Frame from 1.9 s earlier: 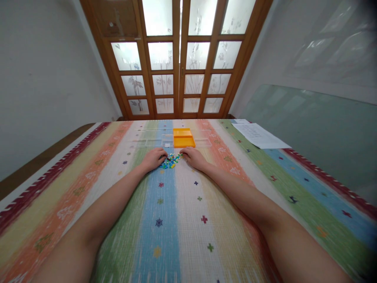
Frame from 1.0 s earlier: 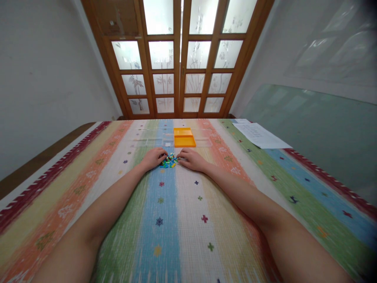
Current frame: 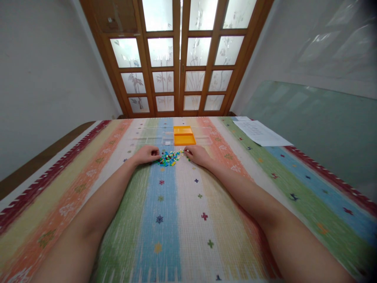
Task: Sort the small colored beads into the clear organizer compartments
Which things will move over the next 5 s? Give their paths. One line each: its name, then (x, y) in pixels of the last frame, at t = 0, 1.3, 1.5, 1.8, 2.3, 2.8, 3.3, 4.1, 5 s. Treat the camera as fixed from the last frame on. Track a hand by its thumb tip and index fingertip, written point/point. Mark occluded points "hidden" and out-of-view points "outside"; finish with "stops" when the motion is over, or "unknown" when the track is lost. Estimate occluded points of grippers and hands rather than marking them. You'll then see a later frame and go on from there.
left hand: (161, 157)/(157, 158) (151, 150)/(153, 151) (148, 153)/(148, 154) (148, 159)/(148, 158) (154, 155)/(153, 155) (152, 158)/(152, 157) (153, 153)/(153, 152) (167, 156)/(169, 154) (175, 161)/(175, 152)
right hand: (186, 153)/(185, 154) (181, 159)/(176, 155) (181, 159)/(178, 158) (180, 159)/(177, 159) (182, 157)/(178, 156) (182, 158)/(177, 156) (181, 159)/(176, 156) (184, 152)/(186, 151) (184, 153)/(184, 152)

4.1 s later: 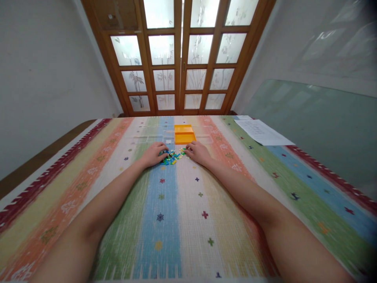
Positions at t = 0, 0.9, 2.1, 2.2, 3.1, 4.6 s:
left hand: (168, 155)/(170, 153) (175, 160)/(176, 151) (172, 161)/(172, 150) (172, 159)/(172, 149) (163, 153)/(166, 152) (160, 149)/(163, 150)
right hand: (185, 151)/(187, 150) (185, 151)/(185, 151) (189, 148)/(188, 149) (189, 149)/(188, 149) (189, 149)/(188, 149) (175, 140)/(174, 140)

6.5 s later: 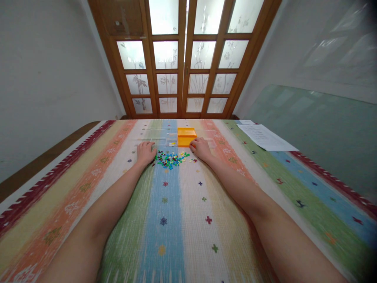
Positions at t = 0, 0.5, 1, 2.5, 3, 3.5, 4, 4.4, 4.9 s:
small green bead: hidden hidden hidden hidden hidden hidden (156, 150) (144, 141) (139, 142)
left hand: (155, 149)/(155, 144) (155, 149)/(154, 144) (155, 148)/(154, 144) (154, 148)/(154, 143) (154, 149)/(154, 143) (155, 154)/(157, 154) (155, 155)/(156, 154) (145, 145)/(145, 143) (139, 141)/(138, 140)
right hand: (192, 146)/(191, 146) (191, 146)/(191, 146) (191, 145)/(191, 146) (202, 146)/(200, 146) (201, 146)/(200, 147) (195, 146)/(195, 147) (189, 149)/(189, 151) (187, 151)/(188, 153) (187, 151)/(187, 153)

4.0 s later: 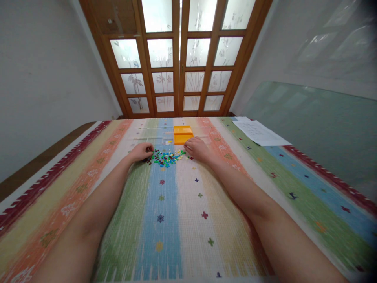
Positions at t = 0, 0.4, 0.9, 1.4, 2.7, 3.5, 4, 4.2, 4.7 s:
small green bead: (153, 149) (141, 141) (135, 141) hidden hidden hidden hidden hidden hidden
small dark red bead: hidden hidden hidden hidden (146, 156) (151, 140) (156, 139) stops
left hand: (152, 154)/(153, 153) (141, 144)/(141, 143) (136, 140)/(134, 140) (146, 146)/(146, 145) (145, 158)/(146, 158) (152, 142)/(152, 141) (152, 141)/(152, 136) (154, 143)/(154, 141) (163, 152)/(165, 152)
right hand: (185, 147)/(186, 149) (184, 149)/(184, 151) (183, 149)/(184, 151) (183, 150)/(183, 151) (171, 158)/(171, 158) (170, 157)/(170, 159) (170, 157)/(170, 158) (173, 155)/(170, 155) (176, 151)/(173, 151)

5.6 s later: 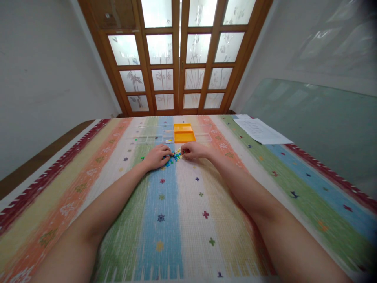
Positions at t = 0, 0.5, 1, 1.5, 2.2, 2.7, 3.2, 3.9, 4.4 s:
small white bead: hidden hidden hidden (189, 143) (191, 136) (190, 137) stops
left hand: (170, 157)/(174, 157) (171, 159)/(176, 160) (171, 160)/(175, 162) (171, 160)/(176, 161) (169, 155)/(171, 157) (159, 148)/(161, 149) (148, 143)/(150, 144) (146, 143)/(149, 144) (150, 146)/(153, 147)
right hand: (185, 157)/(183, 156) (182, 156)/(181, 156) (192, 138)/(190, 137) (189, 145)/(190, 145) (193, 135)/(192, 135) (180, 146)/(178, 146) (160, 164)/(158, 163) (155, 160)/(154, 160) (175, 142)/(174, 144)

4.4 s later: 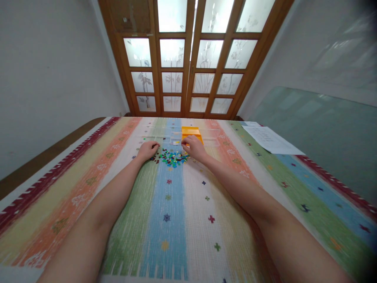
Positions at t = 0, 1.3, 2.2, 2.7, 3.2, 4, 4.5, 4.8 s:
pile of small colored beads: (173, 158) (179, 158) stops
left hand: (158, 147)/(160, 147) (175, 165)/(176, 152) (179, 161)/(178, 153) (184, 160)/(181, 153) (182, 170)/(183, 157) (185, 172)/(187, 160) stops
right hand: (183, 145)/(182, 146) (194, 156)/(191, 149) (182, 158)/(182, 153) (189, 158)/(188, 153) (194, 161)/(189, 153) (194, 168)/(189, 155) stops

